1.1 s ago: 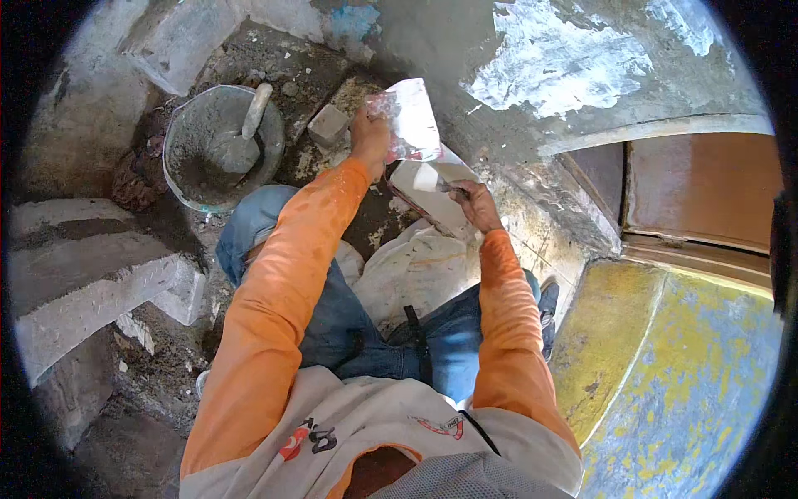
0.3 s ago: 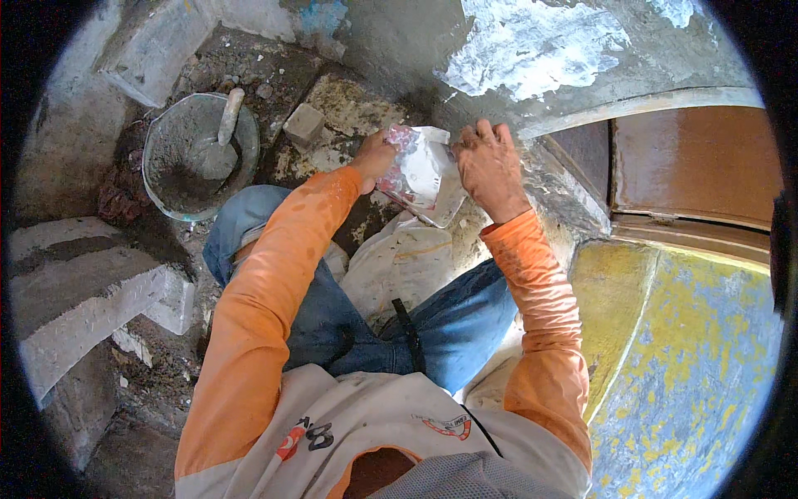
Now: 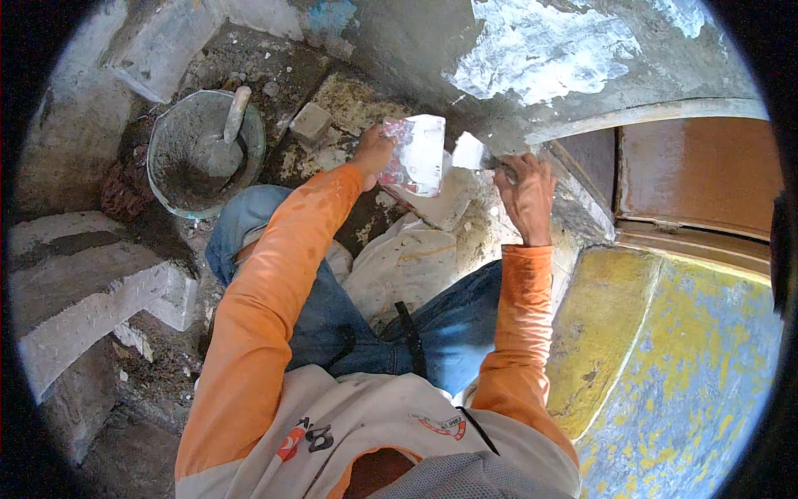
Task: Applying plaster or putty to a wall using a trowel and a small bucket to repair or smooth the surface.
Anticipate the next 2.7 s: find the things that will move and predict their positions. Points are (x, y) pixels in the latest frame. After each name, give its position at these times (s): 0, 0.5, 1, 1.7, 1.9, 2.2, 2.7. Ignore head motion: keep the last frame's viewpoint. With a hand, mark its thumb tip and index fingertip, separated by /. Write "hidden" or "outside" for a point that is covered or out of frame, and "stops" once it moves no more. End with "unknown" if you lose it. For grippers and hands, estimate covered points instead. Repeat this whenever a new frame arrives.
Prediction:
wide reddish putty scraper: (413, 155) (411, 137) (476, 128) (731, 102) (727, 67) hidden hidden
small putty knife: (479, 156) (448, 197) hidden hidden hidden hidden (727, 84)
left hand: (389, 137)/(393, 128) (388, 130)/(388, 123) (442, 131)/(438, 117) (741, 99)/(713, 80) unknown
right hand: (502, 175)/(504, 162) (451, 202)/(452, 194) (464, 174)/(458, 163) (746, 181)/(730, 159) (747, 131)/(730, 115) (731, 76)/(720, 67) unknown

